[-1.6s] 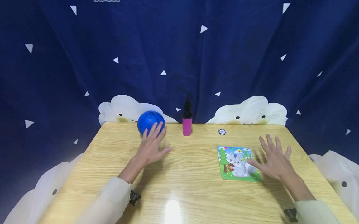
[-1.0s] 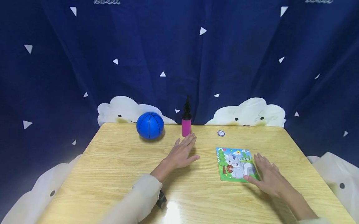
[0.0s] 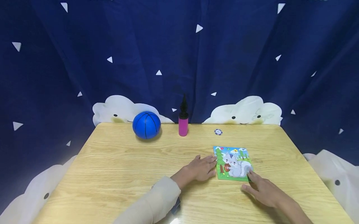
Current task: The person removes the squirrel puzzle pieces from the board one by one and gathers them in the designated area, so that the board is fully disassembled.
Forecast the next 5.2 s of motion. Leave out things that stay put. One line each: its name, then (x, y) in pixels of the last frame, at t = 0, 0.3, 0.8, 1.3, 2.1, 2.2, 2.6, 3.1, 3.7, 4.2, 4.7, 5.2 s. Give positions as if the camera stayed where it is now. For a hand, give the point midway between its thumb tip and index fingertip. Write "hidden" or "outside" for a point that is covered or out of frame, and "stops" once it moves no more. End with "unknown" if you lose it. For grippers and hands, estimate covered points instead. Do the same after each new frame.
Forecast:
squirrel puzzle board: (233, 164) (232, 164) (222, 166) (213, 167) (203, 173) stops
puzzle piece with small trees and sun: (241, 153) (239, 153) (230, 155) (221, 156) (213, 161) stops
puzzle piece with sky and squirrel ear: (231, 152) (229, 153) (220, 155) (211, 156) (202, 161) stops
puzzle piece with green treetop: (220, 153) (219, 154) (210, 156) (200, 157) (191, 162) stops
puzzle piece with white squirrel tail: (243, 162) (242, 162) (233, 164) (224, 165) (214, 171) stops
puzzle piece with squirrel face: (232, 162) (230, 163) (221, 165) (212, 165) (202, 171) stops
right hand: (246, 178) (245, 178) (236, 181) (226, 184) (216, 193) (217, 193) (217, 189) (212, 185) stops

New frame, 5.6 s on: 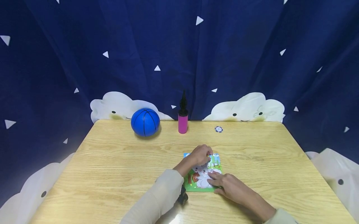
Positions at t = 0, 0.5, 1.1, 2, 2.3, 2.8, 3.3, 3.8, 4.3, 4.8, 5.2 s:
puzzle piece with small trees and sun: (214, 161) (214, 159) (213, 160) (179, 157) (170, 159) (167, 160) stops
left hand: (213, 157) (213, 156) (212, 156) (179, 151) (171, 153) (168, 155) (173, 152) (192, 155) (200, 159) (205, 163) (206, 165)

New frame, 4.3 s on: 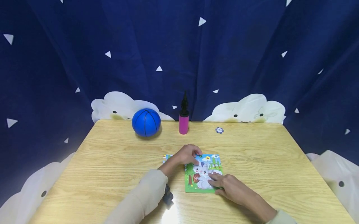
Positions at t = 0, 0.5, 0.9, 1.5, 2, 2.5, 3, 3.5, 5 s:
puzzle piece with sky and squirrel ear: (203, 161) (203, 161) (203, 161) (203, 161) (205, 160) (206, 160) (204, 160) (191, 157) (155, 159)
left hand: (201, 160) (206, 163) (207, 165) (208, 165) (208, 162) (206, 157) (205, 154) (192, 151) (157, 154)

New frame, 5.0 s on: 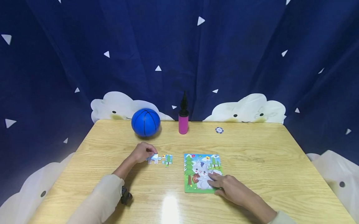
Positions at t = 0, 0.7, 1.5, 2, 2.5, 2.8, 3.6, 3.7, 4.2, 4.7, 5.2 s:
puzzle piece with green treetop: (191, 161) (191, 161) (191, 161) (191, 161) (191, 161) (191, 161) (190, 161) (188, 161) (167, 156) (149, 157) (139, 159)
left hand: (156, 154) (173, 149) (193, 161) (195, 167) (195, 167) (196, 161) (193, 153) (191, 152) (170, 148) (152, 150) (143, 153)

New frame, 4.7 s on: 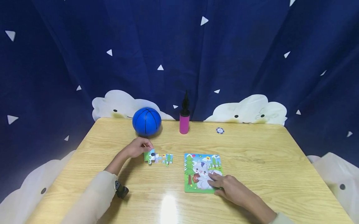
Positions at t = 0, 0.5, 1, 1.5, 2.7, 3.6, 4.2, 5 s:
puzzle piece with green treetop: (150, 156) (140, 158) stops
left hand: (152, 149) (144, 152) (143, 152) (154, 148) (205, 161) (211, 173) (211, 169) (214, 164)
right hand: (212, 187) (212, 187) (212, 187) (213, 187) (223, 187) stops

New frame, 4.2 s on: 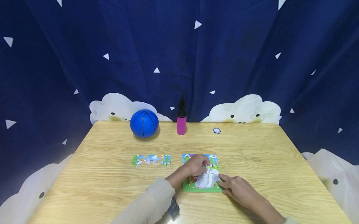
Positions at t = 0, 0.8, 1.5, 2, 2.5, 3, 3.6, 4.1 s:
puzzle piece with white squirrel tail: (213, 171) (212, 170) (184, 166) (166, 170) (163, 174) stops
left hand: (209, 168) (211, 164) (183, 159) (167, 164) (164, 168) (164, 167) (185, 162) (197, 166)

